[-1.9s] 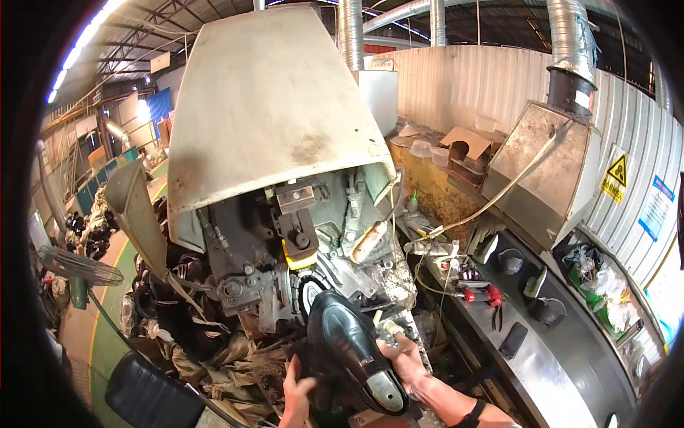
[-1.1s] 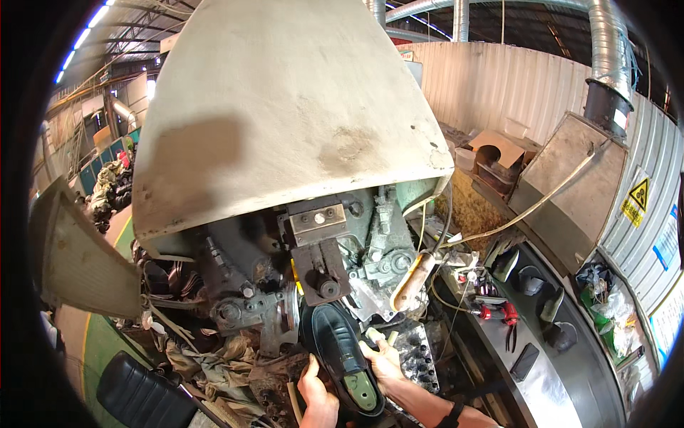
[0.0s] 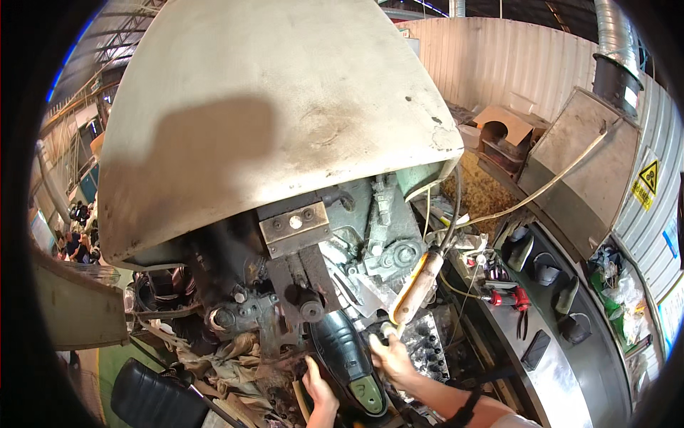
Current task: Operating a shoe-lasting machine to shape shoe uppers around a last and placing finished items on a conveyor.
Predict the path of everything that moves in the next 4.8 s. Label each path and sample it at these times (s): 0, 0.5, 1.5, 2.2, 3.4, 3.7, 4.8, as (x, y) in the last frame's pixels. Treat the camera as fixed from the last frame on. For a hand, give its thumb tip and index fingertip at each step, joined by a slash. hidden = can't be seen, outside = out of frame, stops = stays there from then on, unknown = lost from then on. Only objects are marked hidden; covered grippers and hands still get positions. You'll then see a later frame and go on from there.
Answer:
black loafer on a green last: hidden hidden outside (553, 396) hidden hidden hidden
black leather shoe upper: (574, 327) (574, 327) (574, 327) (574, 327) hidden hidden (563, 395)
green shoe last with white insole: (566, 295) (566, 295) (566, 295) (566, 295) hidden hidden (559, 414)
left hand: (317, 359)/(328, 360) (350, 419)/(332, 409) (269, 414)/(273, 402) (533, 380)/(526, 380) (561, 330)/(562, 313) (570, 356)/(577, 352) (562, 372)/(558, 370)
right hand: (376, 338)/(383, 329) (420, 352)/(432, 342) outside (573, 404)/(572, 398) (568, 425)/(561, 423) outside/(557, 423) outside/(543, 427)

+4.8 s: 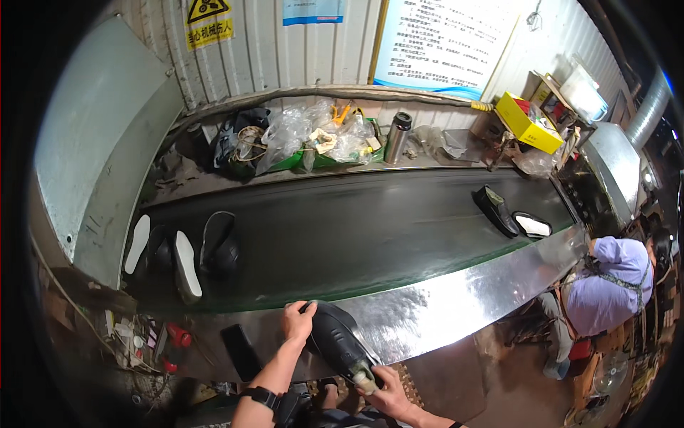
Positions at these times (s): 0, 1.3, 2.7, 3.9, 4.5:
black leather shoe upper: (340, 340) outside hidden hidden hidden
green shoe last with white insole: (360, 371) outside hidden hidden hidden
left hand: (317, 303)/(311, 303) outside/(206, 427) unknown
right hand: (364, 394)/(368, 383) (265, 426)/(251, 404) outside outside/(207, 406) unknown

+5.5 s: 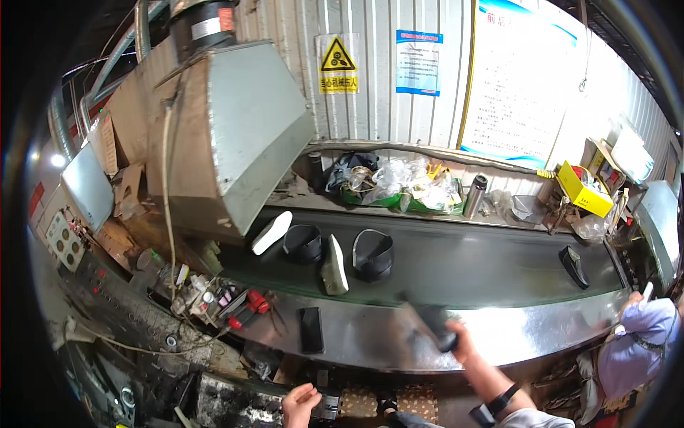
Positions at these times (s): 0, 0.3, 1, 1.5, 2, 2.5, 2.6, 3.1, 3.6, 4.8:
black loafer on a green last: (430, 324) (531, 268) stops
black leather shoe upper: (372, 255) (372, 255) (419, 306) (432, 335) (445, 325) (399, 333) (403, 336) (410, 359) (365, 372) outside
green shoe last with white insole: (335, 265) (335, 265) (335, 265) (363, 269) (404, 328) (408, 360) (411, 363) (423, 383) (392, 396) outside
left hand: (316, 395)/(309, 387) (316, 405)/(310, 398) (355, 317)/(343, 303) (352, 298)/(349, 273) (411, 367)/(416, 362) (385, 306)/(380, 307) (387, 305)/(381, 306) (401, 333)/(384, 329) (345, 341)/(335, 342) outside
right hand: (448, 325)/(444, 322) (498, 285)/(493, 278) (431, 322)/(442, 312) (456, 367)/(447, 362) (469, 352)/(463, 346) (401, 388)/(406, 380) (397, 381)/(412, 367) (414, 401)/(426, 376) (382, 363)/(378, 354) outside/(170, 426)

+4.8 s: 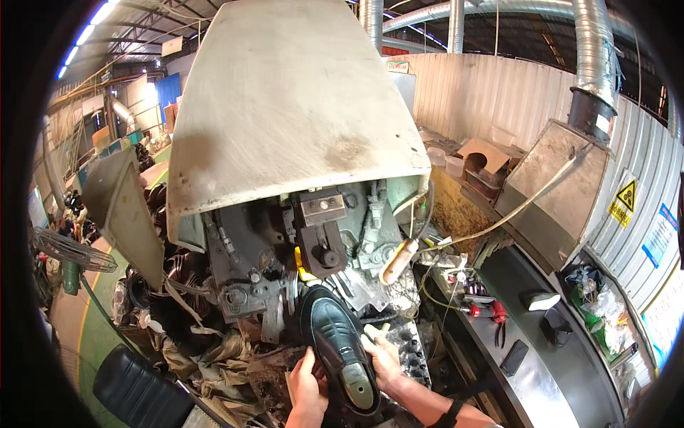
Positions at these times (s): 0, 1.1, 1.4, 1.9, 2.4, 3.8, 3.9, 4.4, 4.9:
black leather shoe upper: hidden hidden hidden hidden hidden (598, 410) (598, 419) (610, 423) (610, 423)
green shoe last with white insole: hidden hidden hidden hidden hidden (594, 413) (595, 422) (609, 424) (609, 424)
green shoe last with white insole: (356, 383) (347, 371) (350, 371) (350, 371) (350, 371) hidden hidden hidden hidden
left hand: (309, 352)/(317, 348) (309, 347)/(316, 351) (266, 370)/(267, 369) (334, 414)/(332, 408) outside/(330, 422) (489, 396)/(487, 390) (493, 391)/(491, 385) (558, 367)/(563, 352) (561, 337)/(569, 322)
right hand: (362, 338)/(363, 329) (353, 329)/(356, 321) (384, 334)/(384, 334) (452, 332)/(464, 317) (421, 354)/(420, 339) (599, 420)/(596, 426) unknown

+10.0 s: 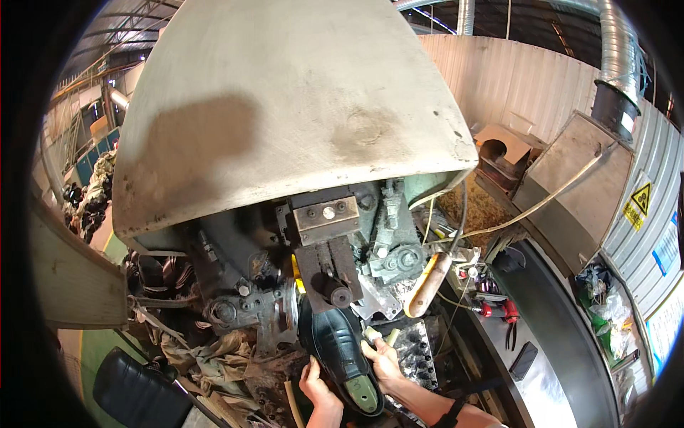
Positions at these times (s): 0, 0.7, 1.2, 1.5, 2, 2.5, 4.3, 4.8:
black leather shoe upper: hidden hidden hidden hidden outside (505, 392) (599, 424) (599, 424)
green shoe last with white insole: hidden hidden hidden hidden hidden (519, 390) (597, 426) (597, 426)
left hand: (311, 357)/(320, 357) (338, 392)/(334, 383) (344, 418)/(348, 413) outside/(337, 422) (219, 414)/(240, 407) (470, 369)/(470, 369) unknown
right hand: (361, 343)/(361, 334) (366, 348)/(371, 339) (426, 384)/(430, 383) (420, 387)/(432, 377) outside/(412, 417) (524, 405)/(524, 391) (558, 380)/(562, 380) (561, 378)/(557, 382)

